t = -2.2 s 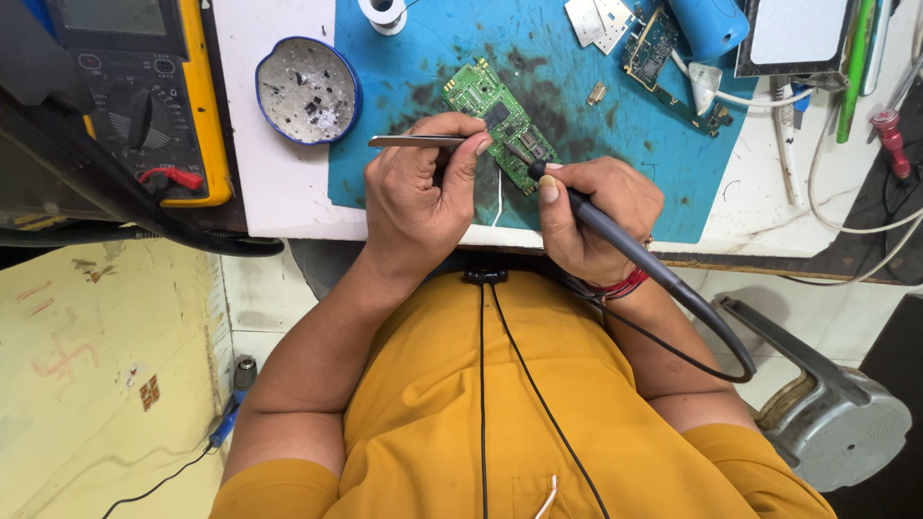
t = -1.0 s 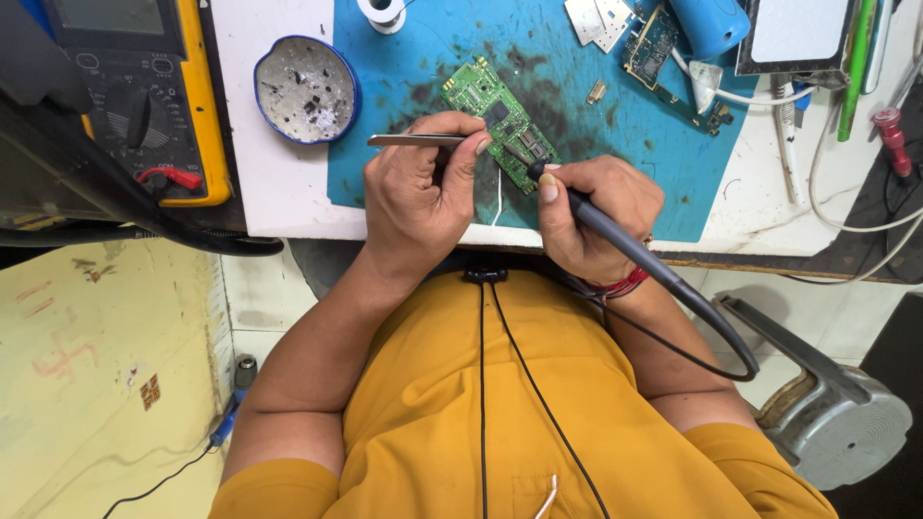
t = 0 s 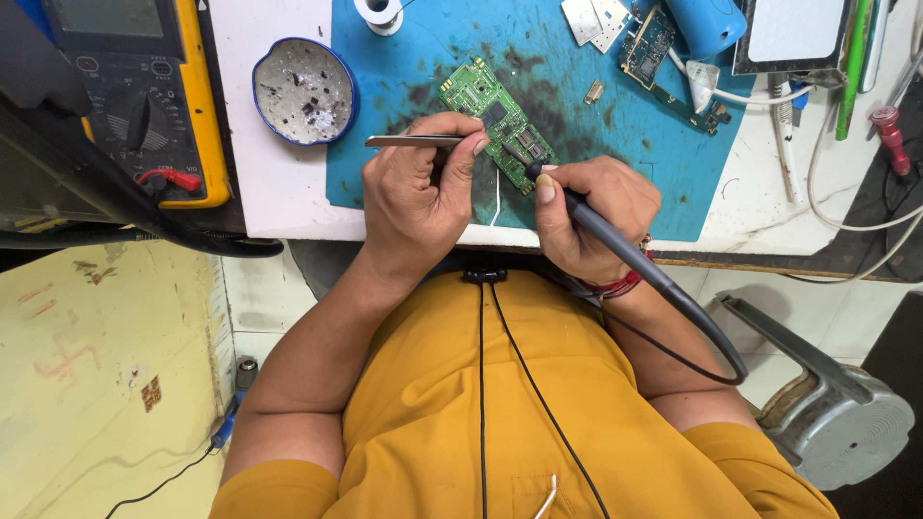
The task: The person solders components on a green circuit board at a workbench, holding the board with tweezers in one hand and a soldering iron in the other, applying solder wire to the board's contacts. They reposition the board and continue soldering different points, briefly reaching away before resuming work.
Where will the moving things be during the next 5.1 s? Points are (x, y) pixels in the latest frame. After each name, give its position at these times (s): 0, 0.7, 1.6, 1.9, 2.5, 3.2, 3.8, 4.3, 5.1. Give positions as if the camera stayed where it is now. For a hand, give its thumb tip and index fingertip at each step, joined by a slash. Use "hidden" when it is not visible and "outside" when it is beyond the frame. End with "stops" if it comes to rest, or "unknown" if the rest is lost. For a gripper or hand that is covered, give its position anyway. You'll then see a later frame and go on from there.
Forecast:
grey soldering iron: (600, 228) (598, 227) (533, 171) (550, 173) (607, 218) (603, 226) (596, 218) stops
right hand: (543, 173)/(556, 176) (542, 173)/(556, 172) (525, 153)/(502, 110) (535, 139)/(531, 101) (548, 175)/(559, 157) (547, 177)/(554, 175) (541, 170)/(548, 164) stops

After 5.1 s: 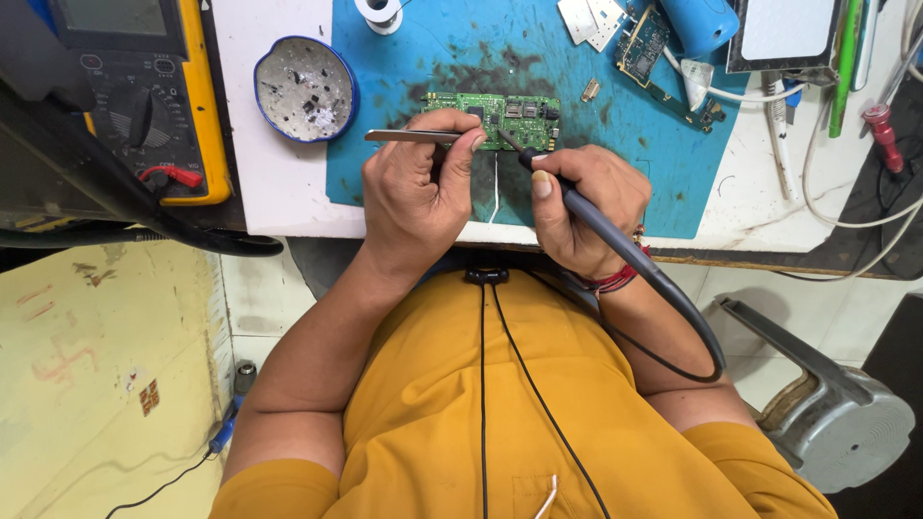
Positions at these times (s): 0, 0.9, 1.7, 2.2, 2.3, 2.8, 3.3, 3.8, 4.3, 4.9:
grey soldering iron: (593, 218) (561, 179) (571, 165) (615, 214) stops
metal tweezers: (423, 137) (421, 138) (418, 141) (425, 147) (425, 147) (431, 151) stops
right hand: (540, 168)/(546, 163) (529, 154)/(534, 126) (525, 178)/(586, 110) (561, 171)/(567, 159) (557, 171)/(565, 163) stops

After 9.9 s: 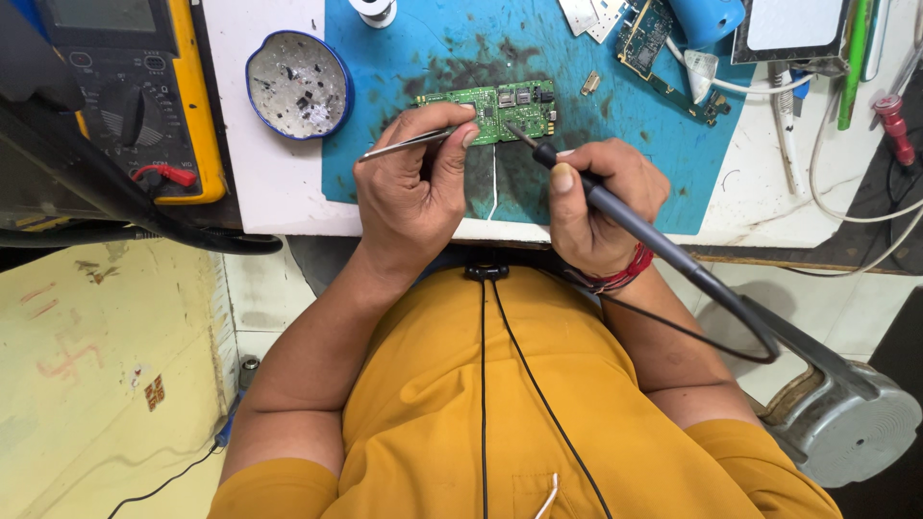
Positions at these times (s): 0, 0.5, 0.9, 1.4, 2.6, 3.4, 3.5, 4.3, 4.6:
grey soldering iron: (620, 212) (608, 215) (603, 215) (603, 214) (587, 224) stops
right hand: (560, 162)/(573, 160) (548, 160)/(560, 166) (540, 158)/(555, 162) (539, 160)/(555, 164) (531, 165)/(547, 167) stops

